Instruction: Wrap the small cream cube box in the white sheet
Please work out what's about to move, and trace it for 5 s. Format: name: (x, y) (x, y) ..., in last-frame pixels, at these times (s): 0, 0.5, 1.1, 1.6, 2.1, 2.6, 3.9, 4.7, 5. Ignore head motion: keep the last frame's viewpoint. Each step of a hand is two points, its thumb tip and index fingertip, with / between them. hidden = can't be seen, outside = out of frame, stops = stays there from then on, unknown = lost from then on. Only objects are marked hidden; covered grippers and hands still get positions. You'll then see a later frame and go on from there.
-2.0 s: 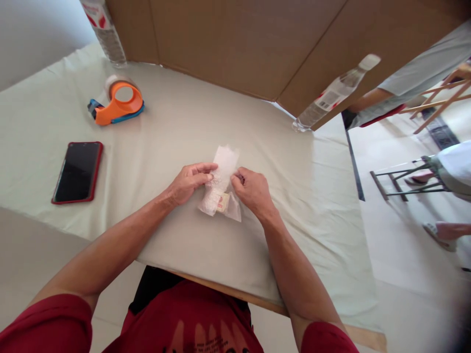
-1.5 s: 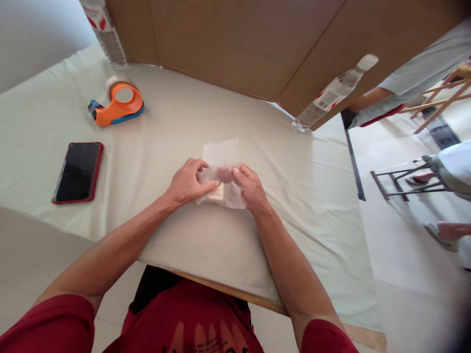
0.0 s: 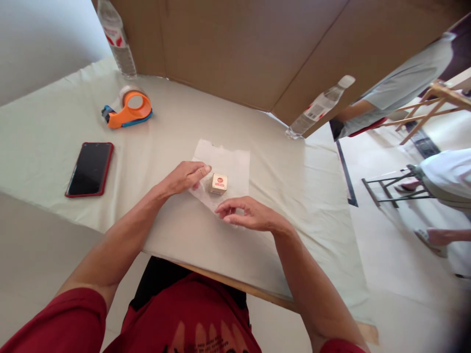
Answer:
white translucent wrapping sheet: (222, 177) (220, 185) (215, 184) stops
small cream cube box: (219, 183) (219, 183) (275, 188) (273, 188) (273, 188) (273, 188) (217, 183) stops
left hand: (209, 171)/(210, 178) (207, 191)/(216, 169) (210, 211)/(218, 178) (211, 210)/(217, 176) (213, 188)/(214, 170) (211, 201)/(214, 175) (209, 204)/(217, 170) (203, 191)/(216, 170) (206, 190)/(220, 173)
right hand: (224, 217)/(217, 215) (219, 194)/(221, 172) (273, 191)/(285, 177) (223, 182)/(226, 168) (230, 181)/(232, 169) (262, 180)/(269, 164) (219, 194)/(218, 173) (221, 194)/(223, 171) (220, 195)/(220, 174)

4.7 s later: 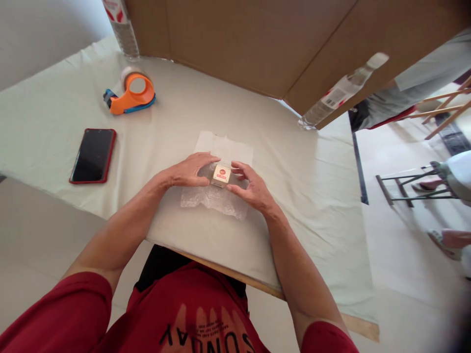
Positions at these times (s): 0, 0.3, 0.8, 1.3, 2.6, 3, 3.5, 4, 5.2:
white translucent wrapping sheet: (219, 176) (219, 175) (222, 171) (218, 185) (222, 177) (222, 177) (224, 161) (225, 158) (207, 175)
left hand: (207, 182)/(221, 160) (210, 181)/(226, 164) (212, 182)/(226, 169) (206, 174)/(221, 161) (219, 172)/(213, 176) (221, 172)/(213, 175) (220, 172)/(214, 173) (211, 173)/(213, 168) (205, 174)/(194, 172)
right hand: (225, 186)/(228, 162) (224, 187)/(225, 165) (227, 186)/(225, 167) (222, 212)/(219, 202) (227, 171)/(228, 174) (230, 170)/(230, 171) (222, 178)/(218, 177) (219, 180)/(217, 176) (213, 181)/(213, 176)

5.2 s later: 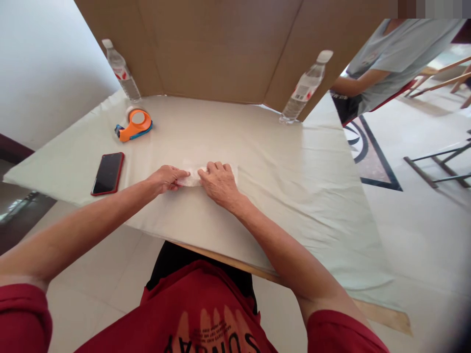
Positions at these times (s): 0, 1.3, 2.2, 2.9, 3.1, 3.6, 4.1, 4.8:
white translucent wrapping sheet: (196, 176) (217, 158) (218, 165) (221, 169) (220, 168) (219, 168) (217, 168) (213, 164)
left hand: (194, 175)/(185, 175) (202, 170)/(197, 168) (204, 175)/(210, 173) (204, 177)/(215, 171) (205, 178)/(214, 169) (205, 179)/(214, 169) (205, 179)/(214, 169) (205, 179)/(214, 173)
right hand: (201, 180)/(202, 176) (203, 178)/(202, 167) (219, 180)/(215, 164) (238, 177)/(244, 172) (237, 176)/(242, 174) (230, 177)/(238, 184) (224, 174)/(230, 174) (214, 166)/(220, 171)

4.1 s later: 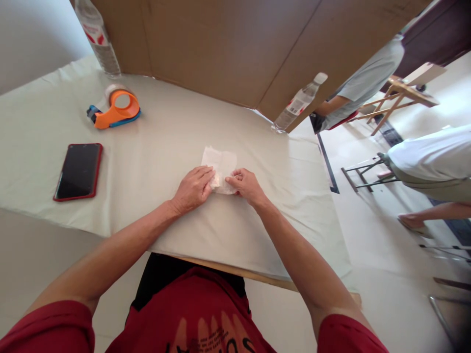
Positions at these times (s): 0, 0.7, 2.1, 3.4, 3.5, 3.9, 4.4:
left hand: (207, 183)/(217, 173) (207, 183)/(216, 177) (208, 182)/(212, 164) (210, 183)/(219, 174) (210, 183)/(219, 174) (209, 182)/(217, 174) (209, 182)/(215, 173)
right hand: (226, 178)/(232, 179) (222, 172)/(227, 177) (222, 175)/(216, 171) (214, 156)/(218, 160) (213, 156)/(216, 158) (214, 157)/(213, 159) (213, 157)/(210, 160)

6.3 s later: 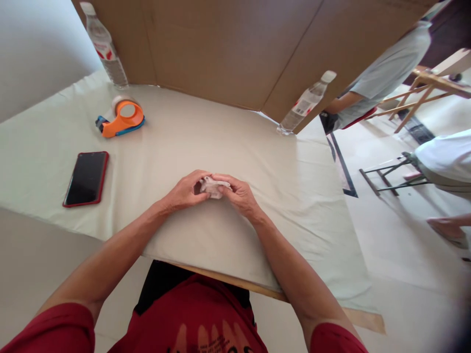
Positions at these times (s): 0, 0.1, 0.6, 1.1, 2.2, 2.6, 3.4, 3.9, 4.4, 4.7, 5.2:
left hand: (208, 194)/(213, 177) (211, 194)/(212, 182) (213, 187)/(211, 180) (211, 198)/(207, 190) (210, 196)/(208, 181) (210, 198)/(211, 185) (210, 200)/(212, 186) (210, 198)/(211, 186) (212, 196)/(211, 184) (211, 191)/(206, 167) (210, 188)/(205, 165)
right hand: (216, 188)/(211, 179) (218, 187)/(212, 181) (213, 193)/(212, 179) (213, 193)/(214, 177) (220, 188)/(217, 180) (219, 187)/(213, 180) (226, 179)/(220, 177) (216, 176)/(217, 178) (218, 179)/(216, 181) (212, 192)/(212, 179) (209, 189)/(211, 180)

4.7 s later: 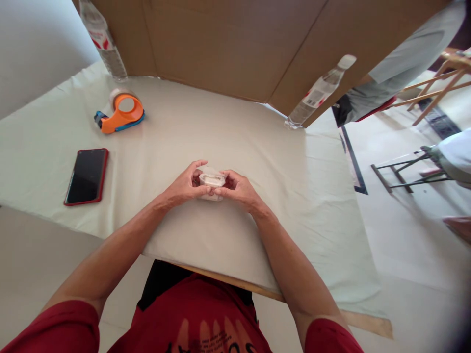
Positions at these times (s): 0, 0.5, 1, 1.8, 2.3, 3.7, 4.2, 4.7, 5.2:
white translucent wrapping sheet: (211, 181) (209, 182) (210, 186) (210, 191) (210, 193) (209, 187) stops
small cream cube box: (211, 183) (209, 184) (210, 189) (210, 193) (210, 194) (209, 187) stops
left hand: (214, 190)/(208, 165) (212, 188)/(208, 163) (215, 192)/(210, 166) (213, 192)/(212, 184) (212, 191)/(212, 185) (210, 184)/(207, 176) (210, 185)/(208, 178) (203, 182)/(201, 170) (208, 189)/(205, 171)
right hand: (214, 191)/(214, 177) (211, 189)/(213, 179) (217, 176)/(216, 175) (214, 179)/(215, 184) (214, 182)/(211, 186) (208, 186)/(207, 182) (209, 185)/(207, 177) (209, 199)/(211, 165) (204, 199)/(207, 169)

